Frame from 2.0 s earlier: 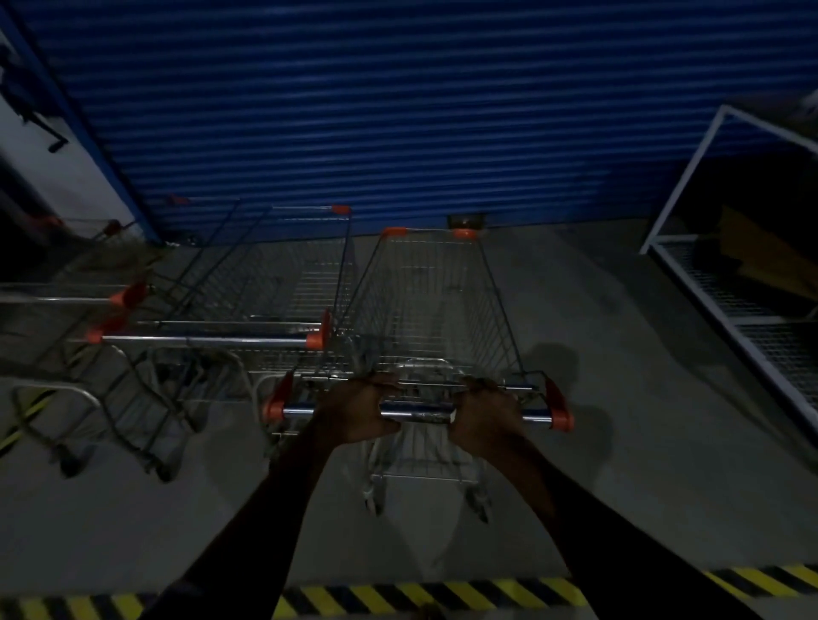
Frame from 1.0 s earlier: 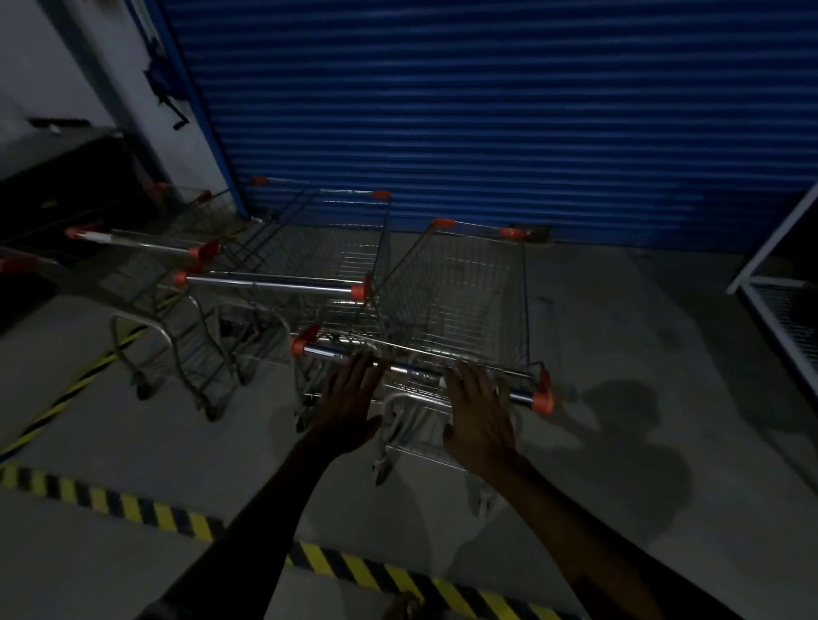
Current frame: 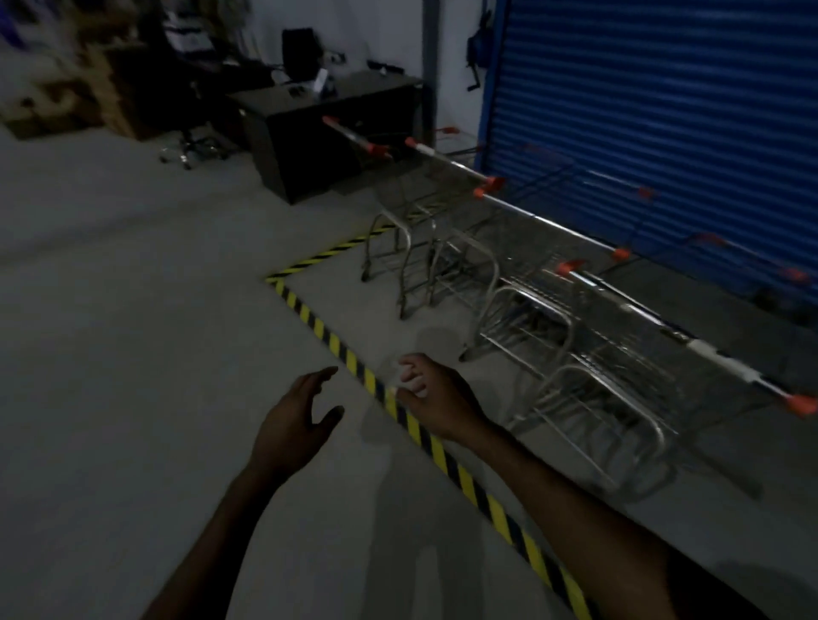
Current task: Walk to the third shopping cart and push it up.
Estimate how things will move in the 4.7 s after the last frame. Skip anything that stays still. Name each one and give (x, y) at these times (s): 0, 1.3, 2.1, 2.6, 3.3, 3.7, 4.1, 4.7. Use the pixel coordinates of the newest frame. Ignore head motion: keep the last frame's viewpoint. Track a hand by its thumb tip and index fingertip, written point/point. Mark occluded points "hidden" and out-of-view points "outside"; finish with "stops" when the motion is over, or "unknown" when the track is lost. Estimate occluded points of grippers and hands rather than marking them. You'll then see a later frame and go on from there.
left hand: (334, 409)/(323, 370) outside outside unknown
right hand: (385, 389)/(390, 363) outside outside unknown

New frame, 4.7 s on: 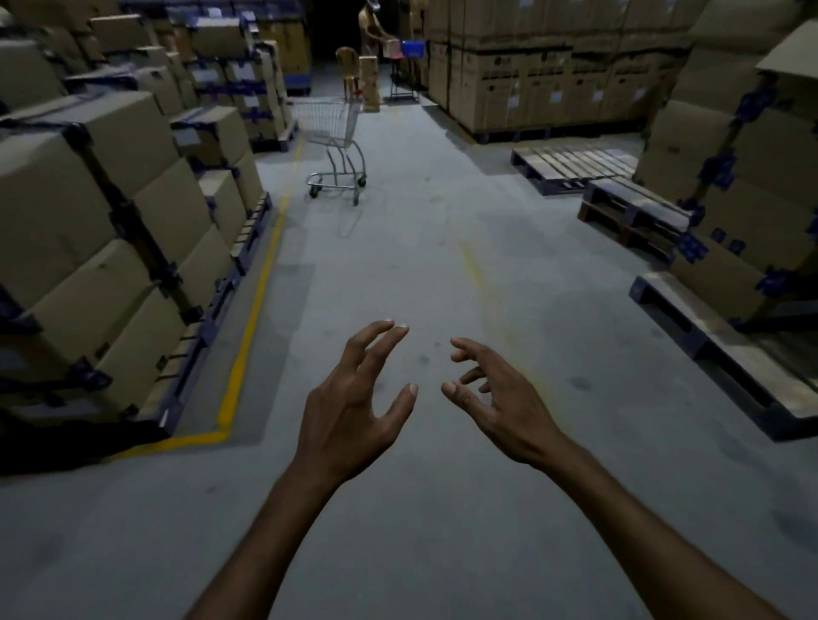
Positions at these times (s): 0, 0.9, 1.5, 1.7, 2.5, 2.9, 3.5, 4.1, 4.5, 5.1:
left hand: (413, 386)/(399, 323) (363, 182)/(357, 159) (368, 128)/(368, 114) (362, 124)/(361, 111) (359, 99)/(356, 90) (369, 77)/(366, 67) (366, 75)/(363, 66) (364, 74)/(361, 68) (369, 81)/(365, 74) (365, 92)/(363, 84)
right hand: (447, 381)/(454, 337) (376, 171)/(384, 154) (380, 127)/(384, 115) (373, 122)/(376, 110) (365, 93)/(368, 84) (374, 81)/(376, 73) (370, 73)/(372, 65) (369, 76)/(369, 66) (370, 83)/(367, 74) (370, 93)/(365, 86)

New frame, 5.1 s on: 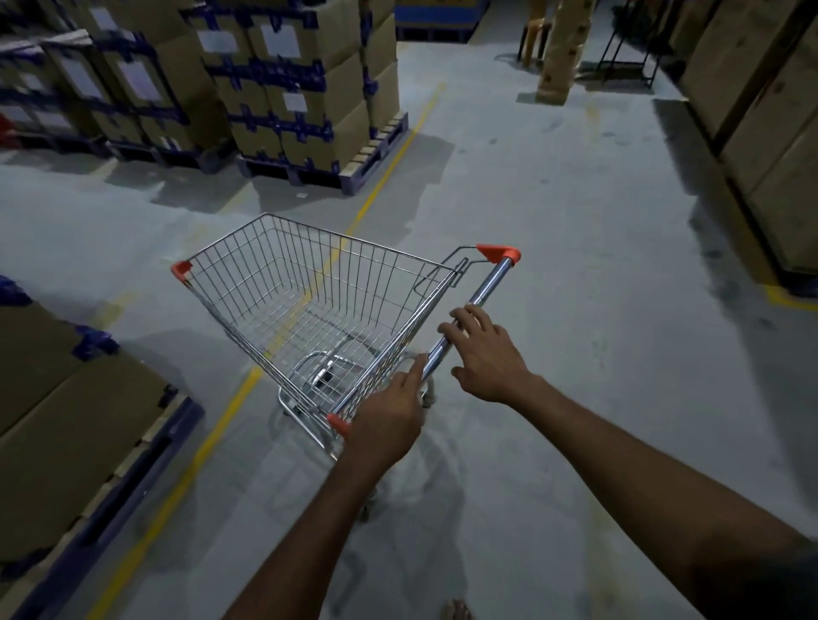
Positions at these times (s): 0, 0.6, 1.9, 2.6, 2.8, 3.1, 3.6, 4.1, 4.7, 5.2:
shopping cart with one orange front corner: (335, 326) (346, 351) (392, 488) outside outside outside outside outside outside outside
left hand: (416, 407)/(420, 356) (328, 527)/(346, 490) outside unknown
right hand: (455, 375)/(442, 331) (410, 474)/(417, 446) outside outside unknown

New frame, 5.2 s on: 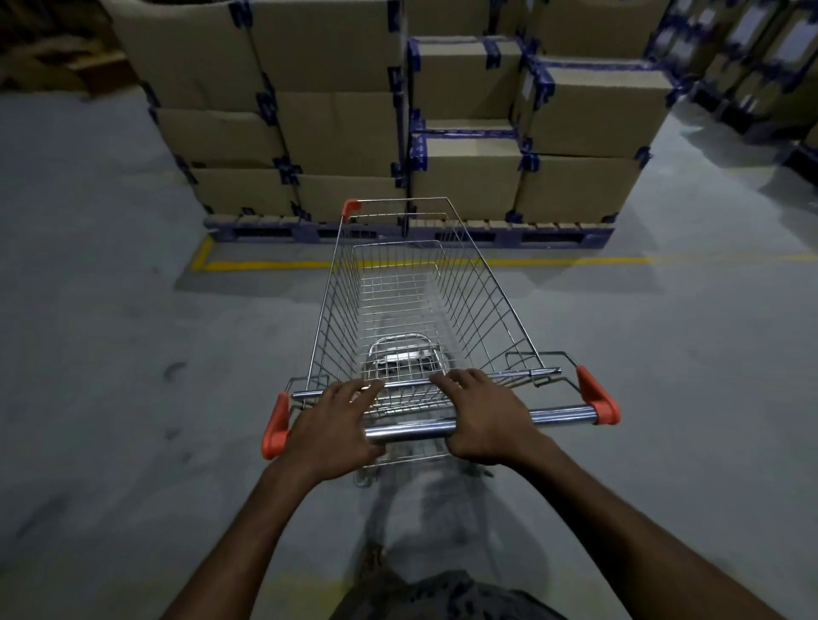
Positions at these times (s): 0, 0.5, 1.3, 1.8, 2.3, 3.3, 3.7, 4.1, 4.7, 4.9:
shopping cart with one orange front corner: (412, 313) (328, 335) (113, 374) outside outside outside outside outside outside outside
left hand: (389, 441)/(382, 372) (312, 476)/(295, 404) (103, 542)/(87, 467) (10, 544)/outside outside outside outside outside outside outside
right hand: (451, 436)/(432, 369) (372, 460)/(351, 394) (189, 493)/(162, 431) (96, 481)/(49, 440) outside outside outside outside outside outside

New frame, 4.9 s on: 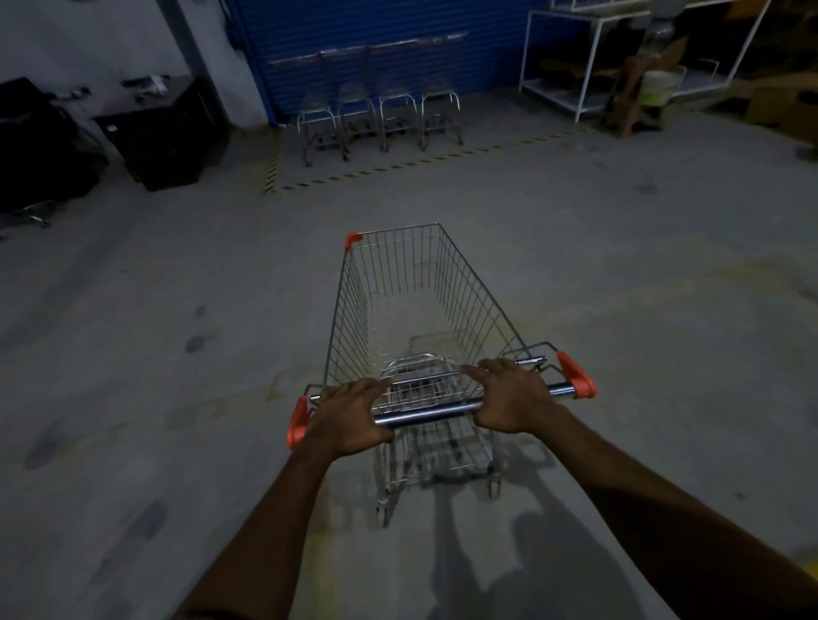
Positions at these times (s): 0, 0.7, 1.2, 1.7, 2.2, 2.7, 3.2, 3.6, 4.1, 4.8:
shopping cart with one orange front corner: (417, 327) (436, 211) (452, 157) (450, 129) (440, 108) (444, 92) (452, 73) (452, 64) (462, 54) (483, 41)
left hand: (395, 433)/(389, 375) (418, 271)/(417, 241) (438, 198)/(434, 188) (443, 162)/(440, 161) (430, 140)/(428, 139) (434, 117)/(429, 120) (442, 96)/(438, 101) (436, 85)/(437, 84) (448, 71)/(447, 71) (470, 59)/(469, 59)
right hand: (472, 412)/(465, 360) (470, 260)/(466, 237) (482, 194)/(479, 182) (486, 159)/(485, 157) (465, 131)/(470, 129) (461, 114)/(468, 113) (464, 94)/(469, 95) (457, 82)/(462, 83) (469, 71)/(470, 73) (490, 56)/(492, 57)

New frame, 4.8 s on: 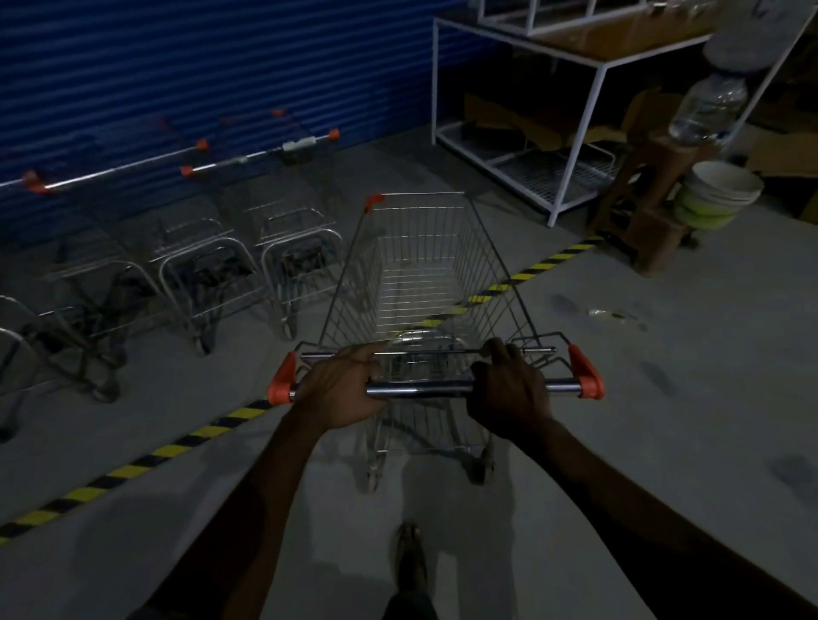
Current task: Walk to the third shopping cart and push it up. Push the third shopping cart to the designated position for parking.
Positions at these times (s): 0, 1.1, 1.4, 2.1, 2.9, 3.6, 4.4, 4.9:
shopping cart with white label on handle: (279, 217) (279, 217) (279, 217) (279, 217) (279, 217) (279, 217) (272, 197) (278, 189)
shopping cart with one orange front corner: (424, 304) (440, 151) (435, 129) (401, 99) (379, 92) (382, 90) (369, 89) (369, 89)
left hand: (384, 401)/(377, 390) (431, 189)/(428, 182) (437, 159)/(432, 154) (410, 123)/(410, 116) (395, 109)/(394, 108) (393, 106)/(389, 93) (306, 135)/(295, 144) (309, 133)/(300, 138)
right hand: (475, 391)/(481, 387) (479, 182)/(487, 187) (481, 159)/(485, 160) (427, 119)/(437, 121) (418, 114)/(421, 109) (420, 118)/(421, 109) (332, 138)/(324, 134) (340, 123)/(336, 118)

